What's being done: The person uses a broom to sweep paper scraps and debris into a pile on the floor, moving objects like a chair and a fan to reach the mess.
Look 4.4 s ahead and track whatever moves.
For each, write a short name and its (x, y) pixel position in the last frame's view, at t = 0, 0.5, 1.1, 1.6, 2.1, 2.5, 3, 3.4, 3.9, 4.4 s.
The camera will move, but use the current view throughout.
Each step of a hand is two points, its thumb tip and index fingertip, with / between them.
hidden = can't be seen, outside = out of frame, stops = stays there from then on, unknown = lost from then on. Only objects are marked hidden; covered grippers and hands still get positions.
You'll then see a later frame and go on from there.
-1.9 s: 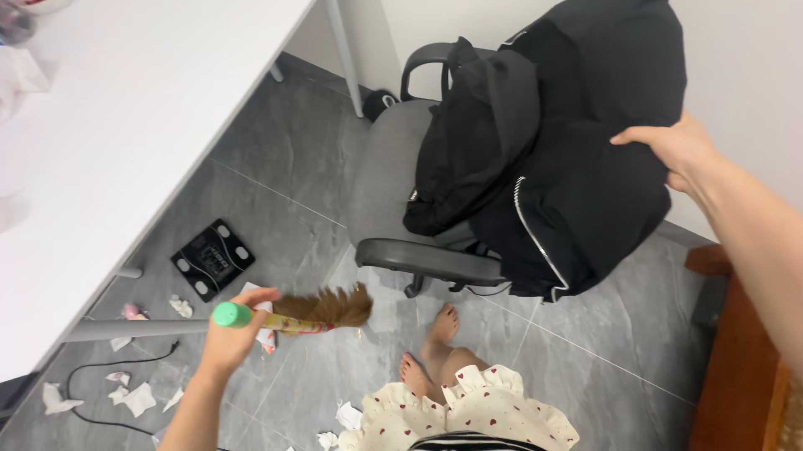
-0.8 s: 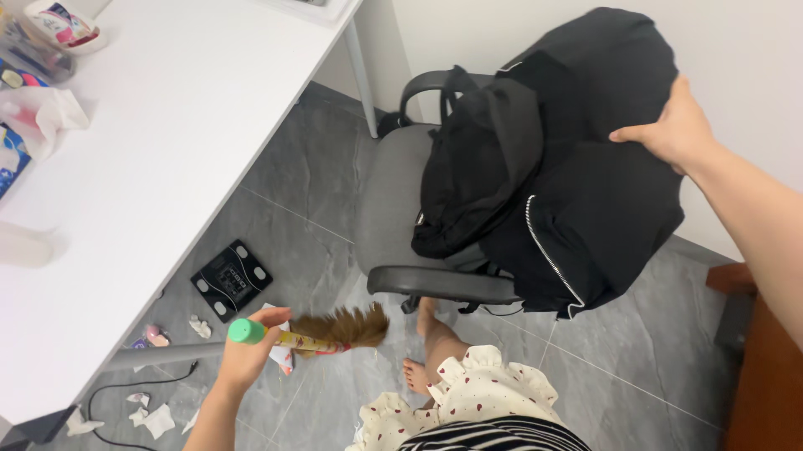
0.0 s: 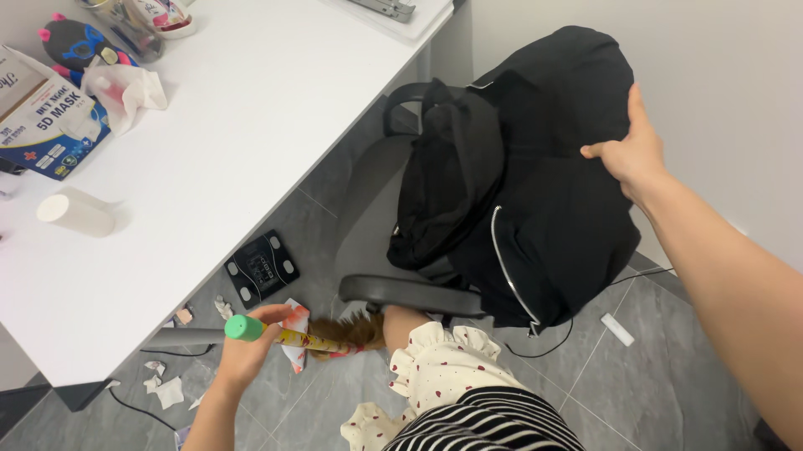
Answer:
broom with yellow handle: (307, 340) (290, 348) (292, 355) (316, 366) (361, 387) (432, 379) (472, 380) (522, 352) (604, 280) (695, 184)
office chair draped with black jacket: (502, 188) (453, 164) (404, 152) (403, 155) (408, 161) stops
left hand: (276, 329)/(285, 309) (262, 342)/(273, 321) (269, 353)/(277, 333) (301, 373)/(307, 349) (353, 391)/(350, 364) (449, 401)/(444, 374) (496, 394)/(495, 367) (583, 369)/(592, 346) (691, 306)/(662, 221) (604, 285)/(544, 244)
right hand: (589, 156)/(638, 86) (517, 96)/(557, 39) (419, 78)/(466, 39) (412, 67)/(466, 30) (427, 241)/(451, 219) (509, 364)/(506, 353) (514, 346)/(507, 351) (509, 319)/(498, 341) (591, 266)/(596, 265) (742, 175)/(734, 188)

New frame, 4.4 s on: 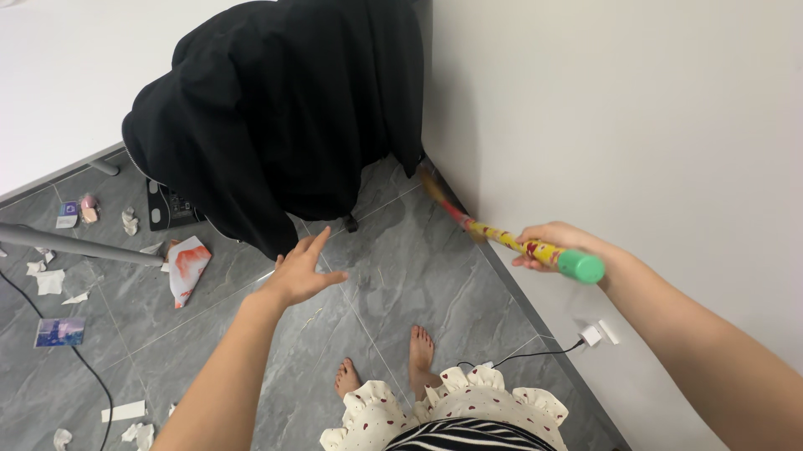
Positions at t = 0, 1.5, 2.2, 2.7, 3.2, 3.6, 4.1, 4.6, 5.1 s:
broom with yellow handle: (489, 233) (417, 276) (394, 313) (457, 246) (312, 335) (193, 361) (243, 252) (157, 320) (83, 269)
white and orange wrapper: (187, 267) (187, 267) (187, 267) (187, 267) (187, 267) (187, 267) (187, 267) (87, 265) (13, 241)
left hand: (344, 280)/(327, 229) (303, 325)/(276, 296) (310, 349)/(281, 322) (263, 347)/(236, 320) (164, 409)/(141, 382) (119, 424)/(99, 398) (108, 393)/(85, 372) (88, 400)/(69, 386) (9, 382)/outside
right hand: (521, 240)/(520, 250) (433, 297)/(439, 298) (447, 330)/(450, 325) (491, 272)/(496, 269) (318, 365)/(329, 361) (240, 390)/(244, 376) (268, 269)/(278, 269) (178, 331)/(188, 325) (97, 249)/(116, 254)

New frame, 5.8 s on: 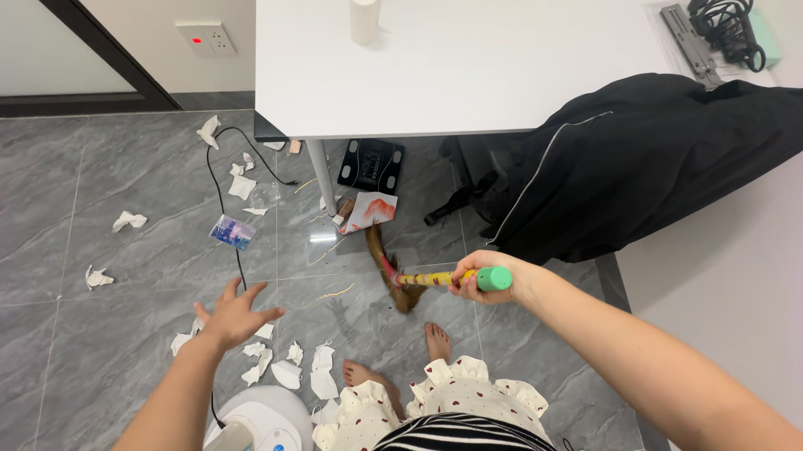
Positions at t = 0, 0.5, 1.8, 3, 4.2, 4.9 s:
broom with yellow handle: (420, 279) (415, 277) (459, 238) (386, 258) (347, 291) (418, 306)
white and orange wrapper: (371, 210) (371, 210) (359, 203) (350, 208) (268, 260) (249, 283)
left hand: (281, 314)/(263, 285) (286, 310)/(269, 281) (290, 308)/(269, 282) (262, 319)/(242, 293) (220, 354)/(204, 328) (230, 354)/(213, 330)
right hand: (456, 275)/(453, 283) (448, 270)/(445, 281) (524, 220)/(520, 230) (434, 241)/(434, 246) (384, 323)/(382, 317) (443, 316)/(446, 316)

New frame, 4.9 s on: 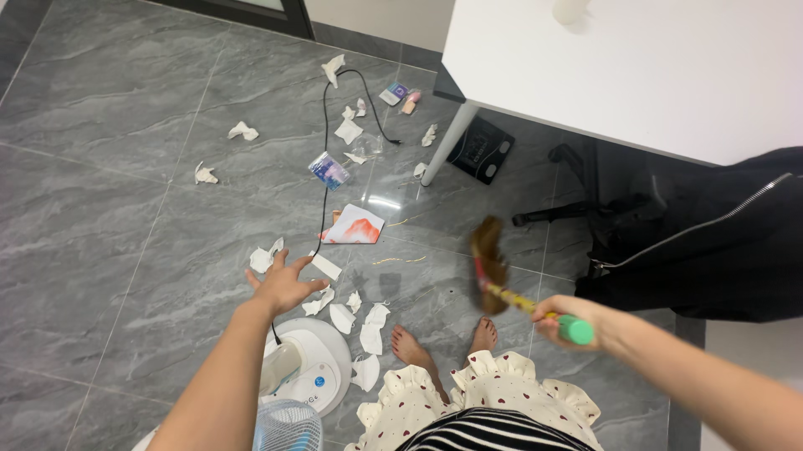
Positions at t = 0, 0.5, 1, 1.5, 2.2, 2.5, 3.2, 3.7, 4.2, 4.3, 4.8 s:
broom with yellow handle: (508, 297) (424, 231) (429, 247) (433, 319) (409, 178) (437, 227) (445, 236) (424, 285) (358, 237) (333, 241) (273, 231)
white standing fan with blue blades: (279, 395) (279, 395) (279, 395) (279, 395) (279, 395) (279, 395) (279, 395) (279, 395) (279, 395) (279, 395) (213, 403)
white and orange wrapper: (355, 227) (347, 218) (354, 194) stops
left hand: (327, 286)/(310, 260) (311, 287)/(293, 265) (323, 287)/(296, 272) (347, 300)/(313, 289) (339, 306)/(308, 300) (334, 311)/(301, 304) (328, 329)/(294, 326) (319, 333)/(285, 329) (287, 323)/(257, 318) (267, 320)/(239, 315) (176, 328)/(154, 321)
right hand: (535, 314)/(535, 315) (461, 244)/(469, 248) (495, 255)/(509, 260) (466, 297)/(466, 297) (454, 169)/(464, 171) (485, 173)/(494, 180) (479, 211)/(488, 214) (444, 253)/(449, 256) (398, 245)/(401, 237) (372, 259)/(372, 249) (339, 242)/(338, 238)

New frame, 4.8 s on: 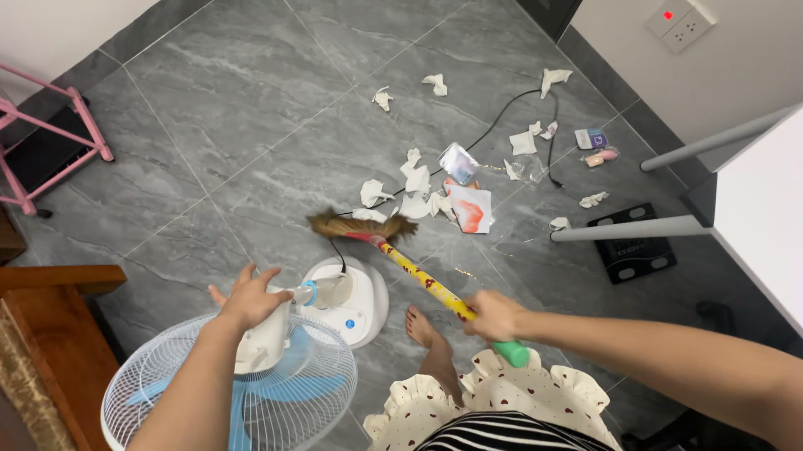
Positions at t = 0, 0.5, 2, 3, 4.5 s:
broom with yellow handle: (417, 273) (413, 255) (485, 219) (495, 158) (477, 58)
white standing fan with blue blades: (263, 345) (265, 332) (320, 275) stops
left hand: (291, 296)/(276, 271) (298, 275)/(287, 251) (328, 238)/(319, 217) (358, 187)/(350, 170) (331, 177)/(325, 163)
right hand: (471, 332)/(467, 320) (505, 333)/(488, 311) (626, 294)/(593, 265) (620, 198)/(588, 185) (506, 56)/(508, 73)

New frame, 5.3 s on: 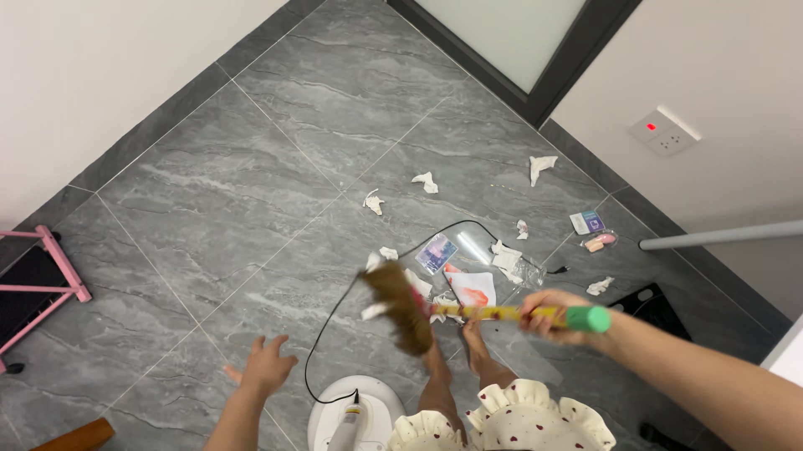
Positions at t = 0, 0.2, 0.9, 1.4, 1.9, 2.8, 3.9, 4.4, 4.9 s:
broom with yellow handle: (464, 312) (492, 258) (532, 327) (528, 260) (557, 338) (529, 276) (662, 282) (635, 260) (693, 228)
white and orange wrapper: (472, 289) (472, 289) (472, 289) (493, 201) (472, 215) stops
blue and purple packet: (437, 253) (458, 231) (466, 214) hidden hidden hidden hidden hidden hidden
left hand: (295, 360)/(284, 336) (289, 373)/(279, 350) (324, 334)/(321, 311) (294, 308)/(293, 286) (328, 264)/(333, 246) (424, 180)/(433, 164) (410, 184)/(416, 171) (432, 160)/(436, 149) (475, 149)/(477, 140)
right hand: (526, 309)/(520, 317) (541, 269)/(539, 276) (603, 351)/(585, 336) (589, 315)/(573, 286) outside/(648, 411) (522, 279)/(525, 285) (685, 338)/(670, 337) (644, 283)/(642, 294) (724, 263)/(708, 270)

